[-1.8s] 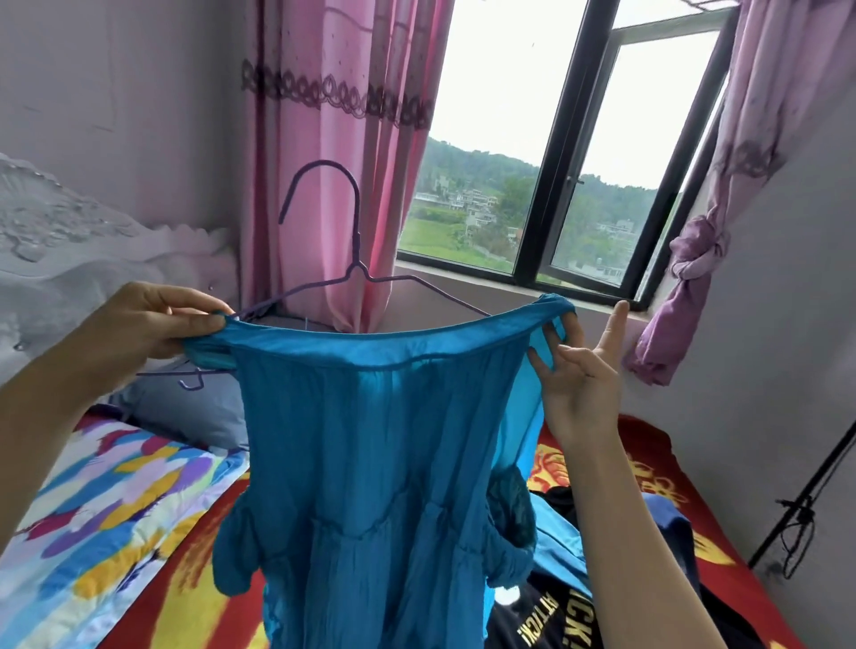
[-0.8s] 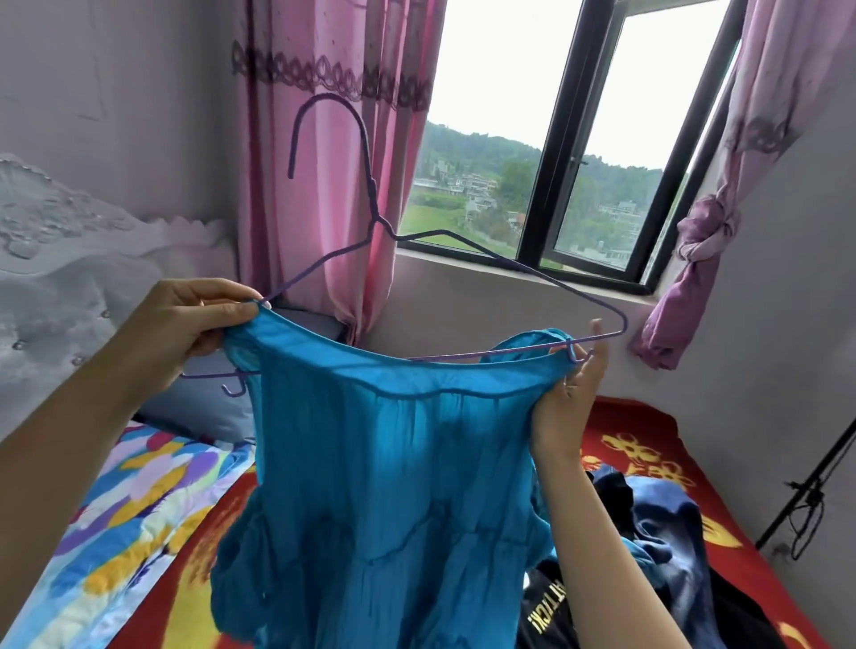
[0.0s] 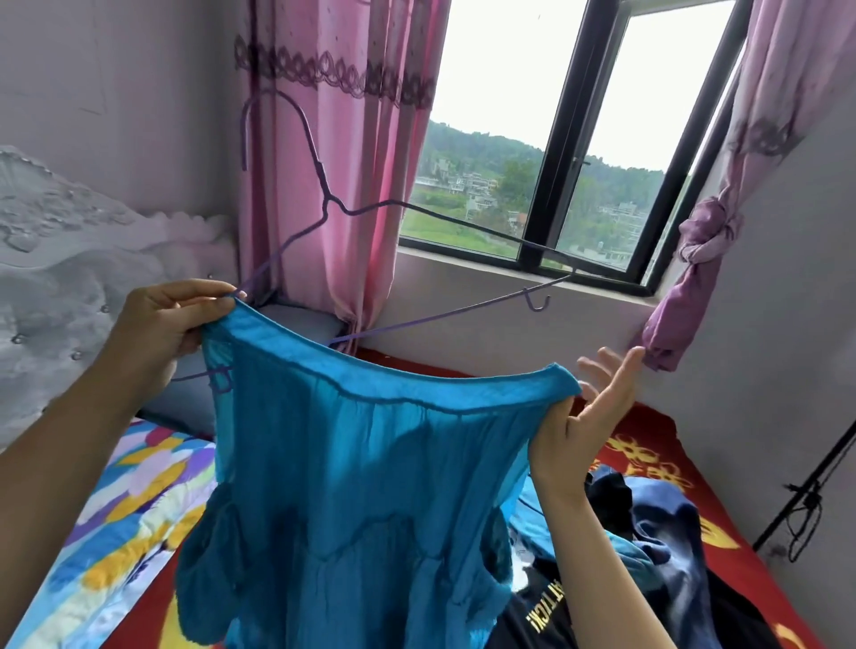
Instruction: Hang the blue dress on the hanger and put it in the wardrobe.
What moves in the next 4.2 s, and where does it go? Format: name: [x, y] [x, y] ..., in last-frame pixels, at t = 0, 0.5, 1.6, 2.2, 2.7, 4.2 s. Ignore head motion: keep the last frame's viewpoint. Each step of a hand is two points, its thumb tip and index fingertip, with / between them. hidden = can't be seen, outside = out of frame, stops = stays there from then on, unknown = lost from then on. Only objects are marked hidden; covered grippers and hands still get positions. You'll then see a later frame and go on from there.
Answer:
blue dress: [364, 502] [360, 521] [350, 537] [378, 520] [356, 535] outside
purple wire hanger: [345, 248] [338, 293] [303, 357] [346, 362] [327, 364] hidden
left hand: [232, 302]/[241, 292] [224, 335]/[242, 330] [253, 340]/[270, 351] [299, 357]/[318, 347] [271, 340]/[289, 341] unknown
right hand: [566, 371]/[641, 329] [516, 372]/[601, 324] [516, 379]/[495, 375] [499, 336]/[479, 337] [444, 369]/[419, 367] outside

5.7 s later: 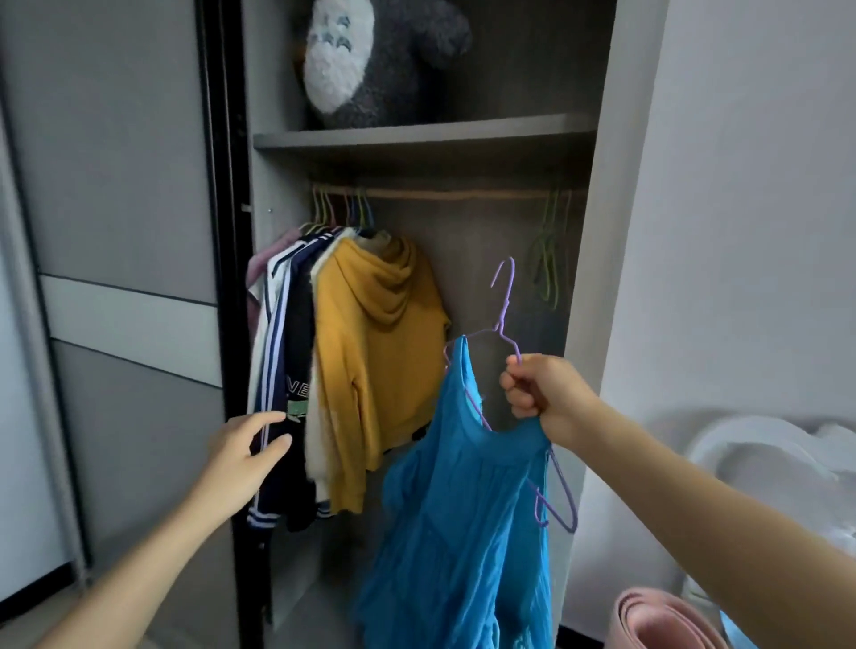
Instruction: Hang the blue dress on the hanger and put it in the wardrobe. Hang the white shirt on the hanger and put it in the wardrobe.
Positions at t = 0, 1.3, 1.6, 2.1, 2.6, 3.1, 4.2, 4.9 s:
blue dress: [461, 529] [397, 352] [382, 321] [382, 303] [374, 326] [380, 321] stops
purple wire hanger: [500, 368] [409, 263] [387, 249] [380, 238] [378, 247] [376, 238] [376, 238] hidden
lime green wire hanger: [546, 261] [546, 261] [546, 261] [546, 261] [546, 261] [546, 261] [522, 235] [488, 320]
left hand: [286, 437]/[290, 415] [308, 292]/[303, 274] [266, 258]/[258, 235] [257, 256]/[251, 237] [258, 256]/[248, 236] [370, 288]/[377, 280] [451, 336]/[460, 318] [451, 352]/[447, 309]
right hand: [509, 370]/[508, 366] [400, 240]/[396, 242] [381, 228]/[376, 235] [372, 222]/[371, 232] [367, 221]/[381, 229] [454, 231]/[464, 238] [541, 256]/[550, 256] [513, 334]/[519, 334]

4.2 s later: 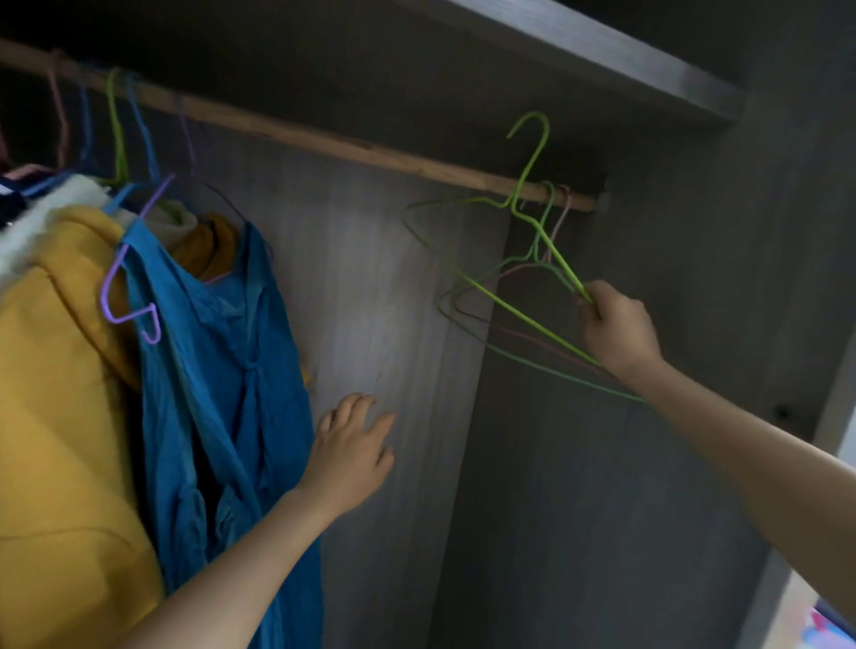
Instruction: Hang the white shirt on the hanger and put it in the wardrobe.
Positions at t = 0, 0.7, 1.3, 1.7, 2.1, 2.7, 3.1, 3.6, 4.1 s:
lime green wire hanger: [515, 254] [524, 423] outside hidden hidden hidden hidden hidden hidden
left hand: [390, 437]/[393, 395] [398, 471]/[397, 391] outside unknown
right hand: [582, 297]/[582, 297] [723, 495]/[707, 486] unknown

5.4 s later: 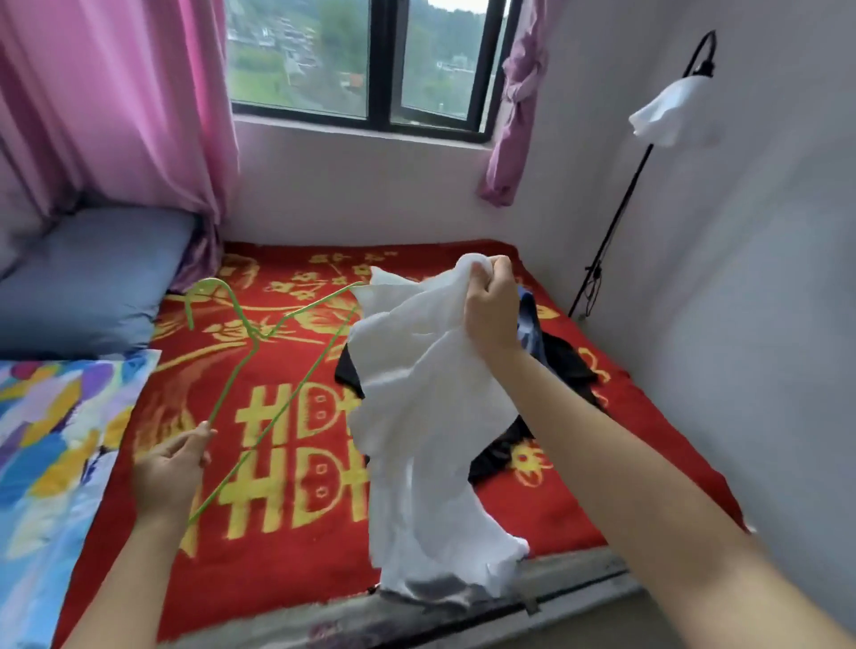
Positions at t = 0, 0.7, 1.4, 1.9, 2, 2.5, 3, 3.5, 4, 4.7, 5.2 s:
lime green wire hanger: [267, 375] [226, 444] [219, 453] stops
white shirt: [421, 422] [363, 465] [374, 432] [344, 423] [343, 421] [347, 471] [348, 500] [348, 500] [352, 448] [374, 319] [349, 304]
left hand: [203, 426]/[212, 428] [202, 461]/[171, 450] [313, 364]/[318, 372] [307, 279]/[313, 291] [308, 263]/[319, 268] [213, 358]/[211, 366] [268, 484]/[258, 487] [292, 508]/[285, 511] [349, 467]/[325, 466] [352, 305]/[336, 315] [284, 231]/[285, 228]
right hand: [479, 265]/[474, 275] [380, 355]/[375, 358] [403, 323]/[395, 327] [351, 352]/[352, 325] [339, 360]/[336, 324] [395, 429]/[393, 423] [410, 465]/[414, 466] [401, 481]/[416, 480] [403, 412]/[411, 407] [403, 158]/[393, 159] [452, 158]/[442, 151]

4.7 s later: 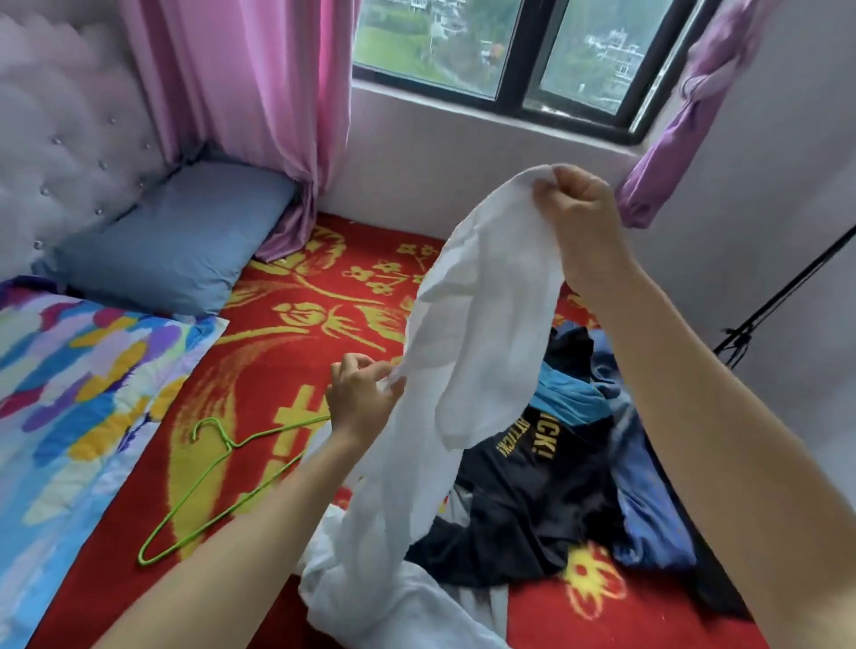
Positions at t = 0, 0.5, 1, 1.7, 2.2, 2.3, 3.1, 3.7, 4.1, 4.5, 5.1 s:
white shirt: [435, 401] [406, 377] [267, 477] [227, 538] [227, 538] [232, 532] [296, 457] [313, 558] [307, 560] [307, 560] [302, 564]
left hand: [412, 369]/[391, 370] [341, 267]/[343, 263] [64, 415]/[71, 410] [206, 531]/[200, 514] [283, 529]/[273, 482] [277, 534]/[272, 492] [232, 471]/[241, 464] outside [215, 633]/[248, 625] [250, 528]/[262, 508] [252, 482]/[253, 465]
right hand: [535, 192]/[520, 195] [610, 194]/[600, 185] [376, 400]/[370, 400] [364, 516]/[366, 518] [342, 510]/[371, 479] [341, 533]/[350, 513] [412, 500]/[407, 498] [430, 618]/[424, 621] [394, 558]/[394, 565] [356, 494]/[358, 499] [347, 463]/[350, 454]

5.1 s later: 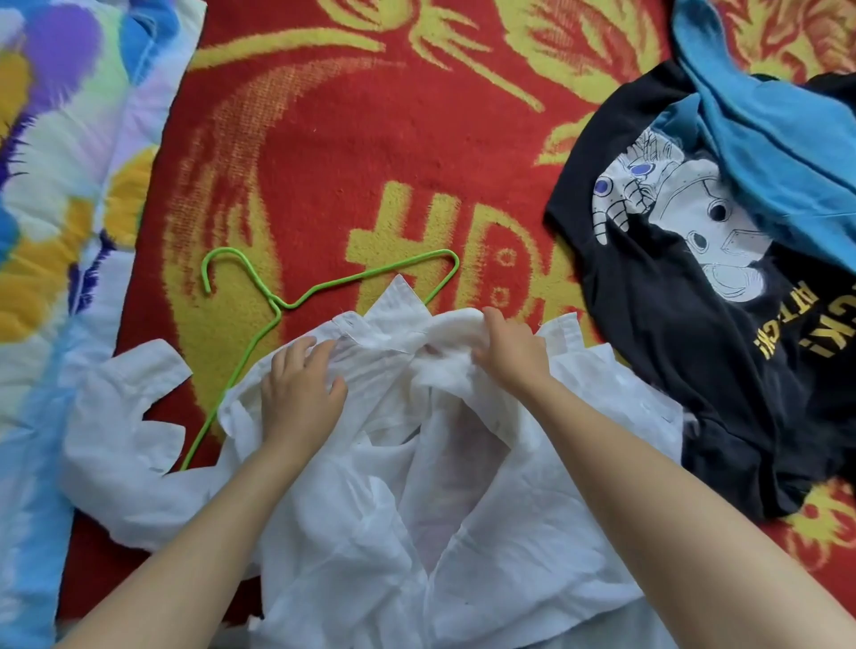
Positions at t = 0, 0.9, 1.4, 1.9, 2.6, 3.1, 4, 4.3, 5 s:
lime green wire hanger: [301, 318] [301, 318] [301, 318] [301, 318] [301, 318] [301, 318] [301, 318] [301, 318] [332, 371]
white shirt: [421, 482] [438, 482] [444, 576] [453, 593] [459, 561] [442, 562] [417, 531] [382, 539] [364, 557]
left hand: [331, 378]/[327, 342] [339, 347]/[343, 345] [204, 510]/[167, 422] outside outside/[12, 607] outside [130, 621]/[108, 629] [124, 628]/[106, 614] [100, 647]/[73, 635]
right hand: [483, 346]/[483, 325] [572, 413]/[618, 408] [536, 428]/[578, 460] [566, 461]/[518, 385] [553, 409]/[537, 353] [532, 385]/[541, 365] [368, 367]/[369, 317] [323, 349]/[316, 294] [300, 348]/[330, 338]

